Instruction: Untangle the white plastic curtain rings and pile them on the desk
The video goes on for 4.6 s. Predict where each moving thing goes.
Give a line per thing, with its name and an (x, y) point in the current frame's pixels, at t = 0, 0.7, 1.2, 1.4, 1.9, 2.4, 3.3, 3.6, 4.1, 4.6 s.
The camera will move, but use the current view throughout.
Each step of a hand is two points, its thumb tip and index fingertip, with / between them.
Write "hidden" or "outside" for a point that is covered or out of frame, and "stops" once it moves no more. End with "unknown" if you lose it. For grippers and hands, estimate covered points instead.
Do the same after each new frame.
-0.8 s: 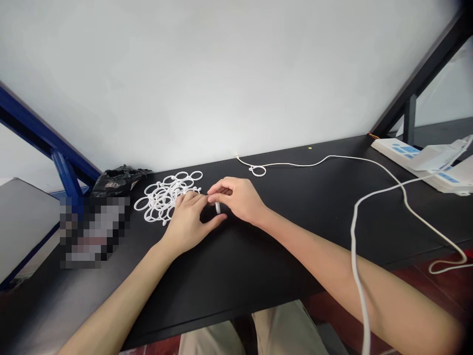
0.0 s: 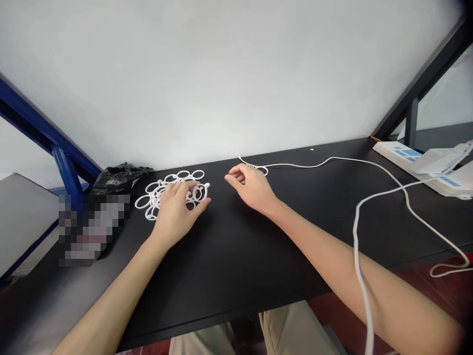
white plastic curtain ring: (262, 171) (210, 188) (207, 193) (206, 192) (208, 220) (215, 211) (209, 201) stops
left hand: (206, 197)/(200, 186) (216, 206)/(208, 181) (212, 202)/(211, 188) (213, 201)/(207, 188) (209, 202)/(209, 205) (203, 200)/(206, 201) (202, 197)/(204, 196) (204, 197)/(205, 197) stops
right hand: (226, 177)/(228, 176) (213, 194)/(218, 190) (207, 202)/(214, 192) (207, 201)/(212, 191) (211, 200)/(210, 201) (215, 213)/(212, 217) (207, 200)/(204, 195) (209, 194)/(207, 188) (210, 194)/(212, 193) (208, 193)/(214, 190)

